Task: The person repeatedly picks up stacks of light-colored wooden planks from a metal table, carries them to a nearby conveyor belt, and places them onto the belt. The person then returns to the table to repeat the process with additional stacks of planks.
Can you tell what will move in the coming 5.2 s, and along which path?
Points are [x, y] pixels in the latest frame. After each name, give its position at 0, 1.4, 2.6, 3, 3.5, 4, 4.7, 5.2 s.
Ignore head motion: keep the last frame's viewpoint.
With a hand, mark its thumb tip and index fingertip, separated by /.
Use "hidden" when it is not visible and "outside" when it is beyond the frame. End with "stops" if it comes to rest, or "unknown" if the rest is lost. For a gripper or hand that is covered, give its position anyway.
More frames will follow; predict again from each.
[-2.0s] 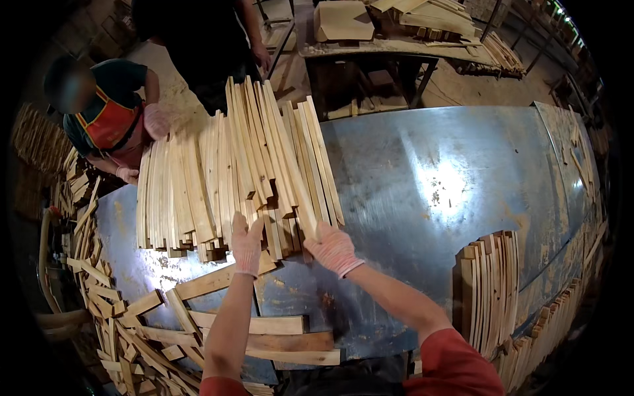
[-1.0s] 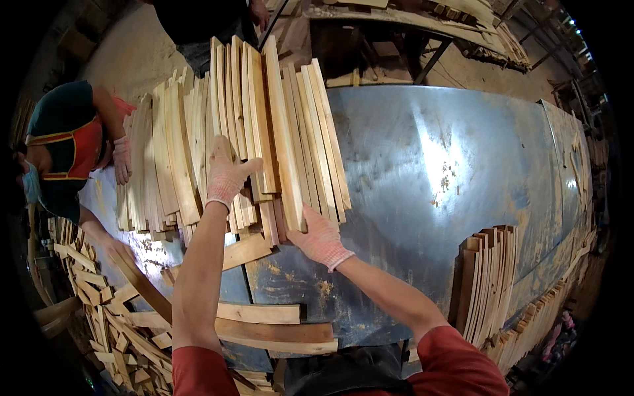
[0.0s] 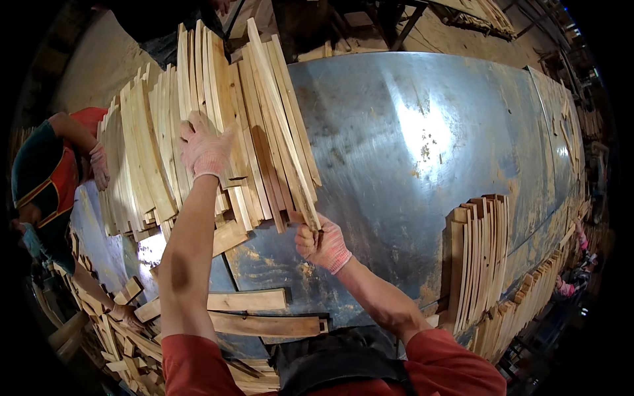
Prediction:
small bundle of wooden slats: [243, 119] [258, 183] [442, 285] [437, 282] [441, 276] stops
pale flat wooden plank: [233, 300] [233, 300] [233, 300] [233, 300] [233, 300] [233, 300] [204, 302] [160, 294]
brownish flat wooden plank: [256, 326] [256, 326] [256, 326] [256, 326] [256, 326] [256, 326] [256, 326] [184, 314]
light flat wooden plank: [268, 335] [268, 335] [268, 335] [268, 335] [268, 335] [268, 335] [268, 335] [212, 302]
left hand: [229, 133]/[195, 113] [253, 229]/[247, 212] [432, 335]/[405, 307] [425, 329]/[417, 324] [433, 309]/[424, 291] [396, 305]/[389, 292] [283, 329]/[279, 307] [221, 308]/[202, 288]
right hand: [312, 214]/[295, 216] [270, 218]/[286, 216] [440, 319]/[442, 306] [465, 325]/[464, 321] [449, 324]/[443, 317] [439, 331]/[436, 336] [362, 335]/[360, 333] [299, 316]/[306, 304]

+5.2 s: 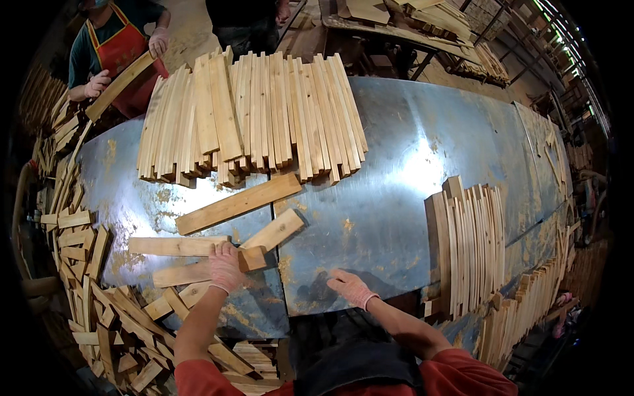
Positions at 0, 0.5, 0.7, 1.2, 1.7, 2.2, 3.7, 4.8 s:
large stack of wooden slats: [299, 114] [299, 114] [299, 114] [299, 114] [299, 114] [299, 114] [332, 169] [353, 254]
pale flat wooden plank: [180, 246] [145, 236] stops
brownish flat wooden plank: [206, 268] [170, 261] [163, 266] stops
light flat wooden plank: [248, 252] [225, 265] [237, 244] stops
long tan wooden plank: [239, 204] [239, 204] [239, 204] [239, 204] [238, 206] [200, 250] [210, 256] [210, 256]
left hand: [245, 272]/[232, 246] [209, 270]/[198, 253] [267, 223]/[254, 212] [271, 166]/[246, 172] [268, 176]/[243, 180] [243, 265]/[228, 260] [310, 217]/[287, 212] [320, 314]/[304, 299]
right hand: [329, 283]/[333, 276] [352, 262]/[350, 257] [359, 238]/[356, 233] [372, 154]/[375, 155] [360, 145]/[362, 141] [363, 146]/[365, 140] [386, 177]/[392, 179] [336, 316]/[355, 297]

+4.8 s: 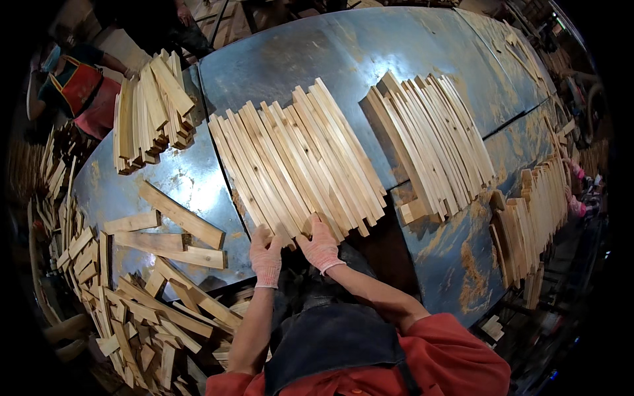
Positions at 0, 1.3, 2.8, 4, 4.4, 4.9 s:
wide curved wooden slat: hidden [251, 196] [338, 147] [361, 123] [354, 123] [343, 126]
left hand: [279, 235]/[263, 227] [252, 263]/[253, 250] [337, 137]/[344, 144] [308, 199]/[305, 202] [304, 203]/[300, 204] [280, 207]/[287, 194]
right hand: [299, 236]/[316, 214] [298, 218]/[296, 205] [378, 161]/[369, 162] [398, 150]/[389, 158] [400, 155]/[387, 162] [384, 166]/[371, 168]

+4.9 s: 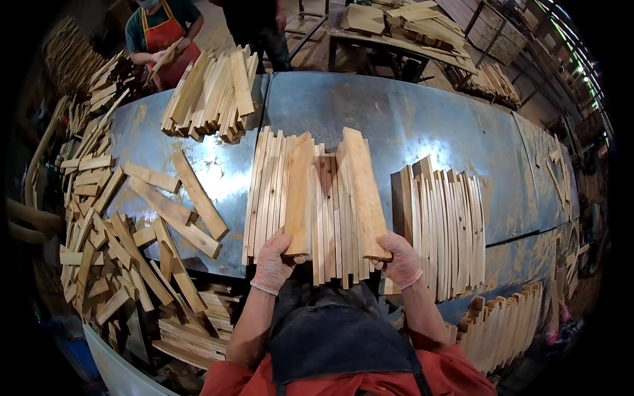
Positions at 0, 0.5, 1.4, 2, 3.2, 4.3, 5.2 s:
wide curved wooden slat: [366, 193] [327, 189] [252, 171] [251, 177] [53, 243] hidden hidden
curved wooden slat: [299, 194] [318, 195] [249, 176] [248, 176] [51, 247] hidden hidden
left hand: [287, 234]/[297, 226] [315, 243]/[317, 231] [261, 218]/[253, 218] [244, 226]/[235, 221] [61, 260]/[61, 266] [228, 242]/[231, 240] [254, 246]/[256, 242]
right hand: [383, 239]/[372, 236] [342, 248]/[337, 247] [328, 247]/[324, 242] [317, 247]/[314, 246] [288, 249]/[292, 249] [328, 263]/[327, 265] [351, 257]/[349, 257]

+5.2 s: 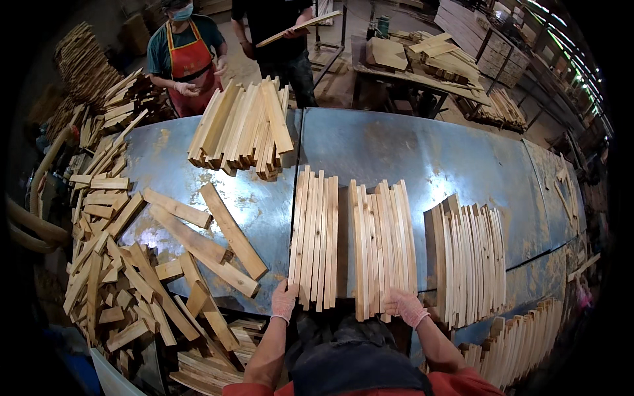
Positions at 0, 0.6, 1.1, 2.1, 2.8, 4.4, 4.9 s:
curved wooden slat: [297, 233] [297, 233] [297, 233] [297, 233] [299, 235] [88, 301] hidden
left hand: [295, 285]/[295, 281] [292, 284]/[291, 282] [280, 280]/[284, 281] [279, 280]/[283, 281] [288, 265]/[283, 257] [136, 307]/[134, 297] [294, 266]/[282, 259]
right hand: [392, 292]/[388, 292] [383, 304]/[379, 302] [380, 312]/[375, 311] [373, 320]/[368, 323] [425, 248]/[421, 254] [373, 299]/[368, 283] [415, 248]/[423, 236]

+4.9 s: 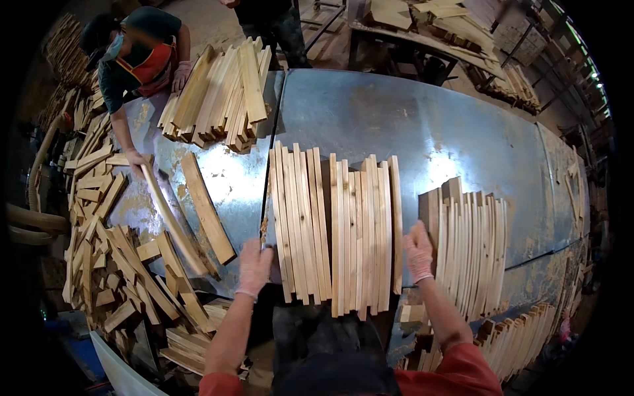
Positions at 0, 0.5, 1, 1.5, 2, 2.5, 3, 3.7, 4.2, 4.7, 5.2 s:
large stack of wooden slats: [335, 230] [335, 229] [334, 257] [221, 364] outside outside outside hidden hidden hidden hidden
left hand: [265, 249]/[255, 239] [295, 239]/[279, 226] [295, 274]/[290, 262] outside/[202, 382] outside outside unknown
right hand: [403, 239]/[416, 224] [384, 228]/[392, 215] [386, 243]/[382, 233] [258, 340]/[248, 314] outside outside outside unknown

